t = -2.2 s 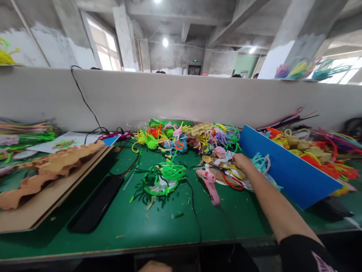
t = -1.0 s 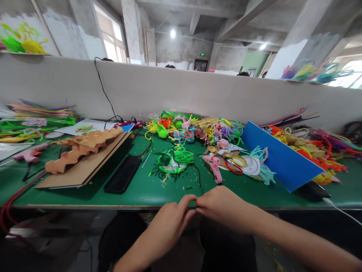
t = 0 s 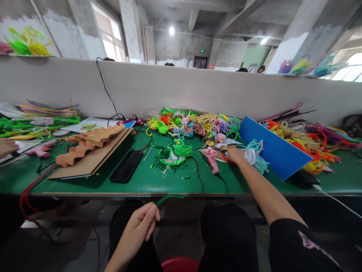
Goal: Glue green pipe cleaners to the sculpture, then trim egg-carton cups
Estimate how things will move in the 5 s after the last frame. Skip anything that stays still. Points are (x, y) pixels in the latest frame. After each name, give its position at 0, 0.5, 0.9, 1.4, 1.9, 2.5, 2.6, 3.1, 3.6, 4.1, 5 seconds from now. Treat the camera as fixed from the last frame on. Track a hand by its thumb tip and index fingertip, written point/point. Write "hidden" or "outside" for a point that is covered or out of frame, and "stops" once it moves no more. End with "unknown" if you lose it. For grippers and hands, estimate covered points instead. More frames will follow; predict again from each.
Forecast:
red and yellow scissors: (226, 156) (238, 147) (219, 177) (205, 175) (199, 173) (193, 180) (192, 180) (191, 180) stops
dark green pipe cleaner: (169, 197) (167, 189) (169, 171) (191, 167) (189, 170) (183, 168) (184, 168) (184, 171) (184, 171) (182, 167) (184, 173)
left hand: (160, 205)/(158, 222) (166, 195)/(164, 206) (173, 174)/(167, 190) (188, 169)/(183, 180) (186, 173)/(181, 181) (181, 169)/(175, 176) (182, 170)/(175, 177) (182, 172)/(176, 179) (183, 172)/(176, 179) (180, 168)/(174, 177) (183, 173)/(177, 180)
right hand: (222, 154)/(224, 150) (232, 141)/(235, 148) (218, 177)/(209, 178) (205, 181)/(195, 179) (204, 175)/(191, 182) (198, 174)/(187, 191) (197, 175)/(186, 191) (197, 183)/(183, 191) (195, 179)/(184, 194) (196, 182)/(184, 190) (196, 184)/(184, 193)

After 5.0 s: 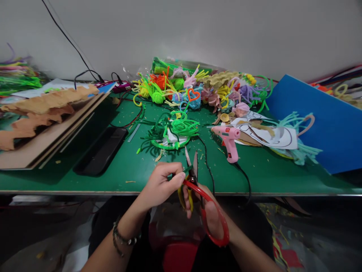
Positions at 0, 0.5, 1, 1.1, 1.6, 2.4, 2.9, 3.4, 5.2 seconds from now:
red and yellow scissors: (194, 186) (194, 186) (193, 187) (192, 187) (197, 187) (196, 184) (195, 187) (194, 187) (292, 168)
left hand: (184, 172)/(172, 184) (185, 168)/(173, 180) (185, 170)/(173, 183) (186, 171)/(173, 183) (187, 169)/(176, 181) (185, 169)/(179, 182) (185, 168)/(172, 181) (184, 165)/(172, 178) (135, 148)/(132, 139)
right hand: (210, 203)/(184, 202) (203, 185)/(184, 203) (207, 205)/(185, 202) (207, 204)/(183, 203) (203, 190)/(188, 203) (201, 194)/(188, 201) (204, 206)/(185, 202) (199, 192)/(189, 208) (271, 163)/(273, 172)

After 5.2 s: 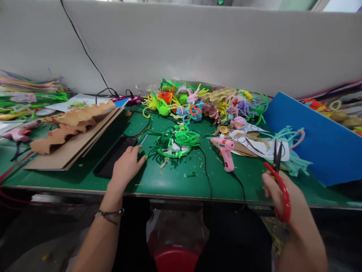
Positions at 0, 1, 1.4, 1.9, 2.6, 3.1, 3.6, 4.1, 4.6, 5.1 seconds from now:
red and yellow scissors: (277, 178) (257, 166) (256, 166) (257, 166) (263, 168) stops
pink glue gun: (225, 148) (225, 148) (225, 148) (225, 148) (226, 147) (226, 135) (216, 150) (216, 151) (211, 152) (210, 154)
short green pipe cleaner piece: hidden hidden hidden hidden (185, 147) (177, 149) (174, 149) (172, 149) (172, 151) (173, 154)
left hand: (144, 156)/(141, 148) (162, 155)/(166, 151) (161, 152)/(161, 154) (160, 153)/(160, 154) (185, 151)/(184, 152) (176, 151)/(176, 152) (174, 150)/(173, 151) (170, 149)/(170, 149) (171, 170)/(172, 169) (174, 156)/(171, 156)
right hand: (259, 172)/(262, 180) (256, 168)/(260, 172) (256, 168)/(261, 172) (257, 170)/(264, 171) (219, 157)/(225, 154) (221, 141)/(224, 148) (203, 159)/(213, 163) (205, 160)/(212, 164) (201, 161)/(208, 165) (199, 163)/(208, 168)

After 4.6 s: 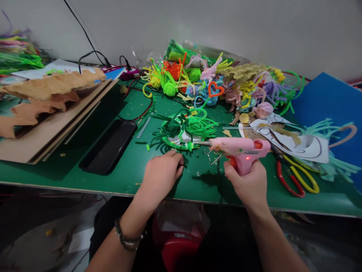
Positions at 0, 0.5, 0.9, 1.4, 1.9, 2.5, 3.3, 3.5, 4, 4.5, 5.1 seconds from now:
pink glue gun: (242, 150) (240, 152) (238, 153) (242, 151) (249, 146) (250, 147) (246, 151) stops
left hand: (180, 166)/(181, 166) (192, 155)/(187, 154) (192, 155)/(189, 157) (189, 153)/(187, 157) (179, 163)/(171, 167) (181, 164)/(181, 165) (193, 155)/(192, 157) (192, 154)/(190, 155) (193, 155)/(191, 157) (190, 151)/(187, 149) (198, 157)/(195, 158)
right hand: (226, 161)/(235, 167) (222, 164)/(234, 172) (222, 164)/(231, 169) (224, 163)/(233, 168) (230, 159)/(237, 161) (231, 160)/(238, 162) (231, 164)/(241, 170) (231, 167)/(241, 172) stops

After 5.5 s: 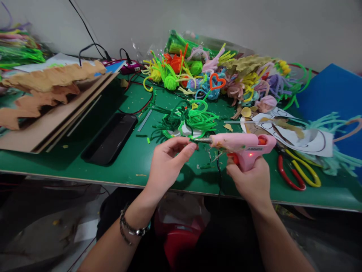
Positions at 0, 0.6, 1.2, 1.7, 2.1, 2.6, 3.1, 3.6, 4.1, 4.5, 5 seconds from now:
pink glue gun: (245, 146) (244, 145) (242, 145) (242, 146) (241, 146) (240, 146) (239, 146) (233, 147) (231, 146) stops
left hand: (194, 145)/(193, 149) (190, 140)/(188, 139) (189, 140)/(189, 143) (189, 140)/(189, 140) (189, 141)/(190, 141) (189, 140)/(189, 143) (191, 147)/(195, 130) (192, 152)/(196, 140) (190, 153)/(192, 143) (189, 153)/(196, 145) (188, 152)/(190, 144)
right hand: (229, 159)/(238, 164) (229, 159)/(238, 164) (227, 159)/(237, 164) (226, 160)/(236, 163) (226, 159)/(236, 163) (225, 160)/(236, 163) (225, 160)/(231, 163) (221, 163)/(224, 162) (216, 163)/(223, 161) stops

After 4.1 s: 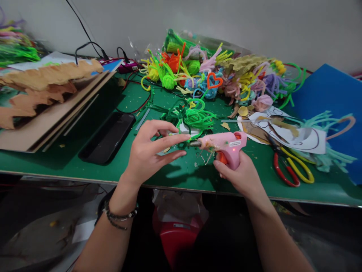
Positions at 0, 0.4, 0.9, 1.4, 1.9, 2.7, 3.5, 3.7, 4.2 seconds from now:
pink glue gun: (227, 144) (227, 144) (226, 145) (226, 144) (226, 145) (225, 145) (228, 144) (231, 143) (251, 141)
left hand: (187, 150)/(189, 141) (186, 151)/(192, 143) (185, 150)/(187, 142) (184, 149)/(187, 143) (189, 152)/(181, 148) (187, 149)/(179, 154) (185, 148)/(180, 153) (184, 148)/(179, 153) (176, 145)/(171, 151)
right hand: (213, 161)/(220, 159) (214, 161)/(220, 160) (214, 161)/(220, 160) (214, 161)/(220, 160) (214, 160)/(220, 161) (214, 161)/(220, 160) (216, 160)/(221, 160) (218, 159)/(223, 158) (234, 156)/(240, 156)

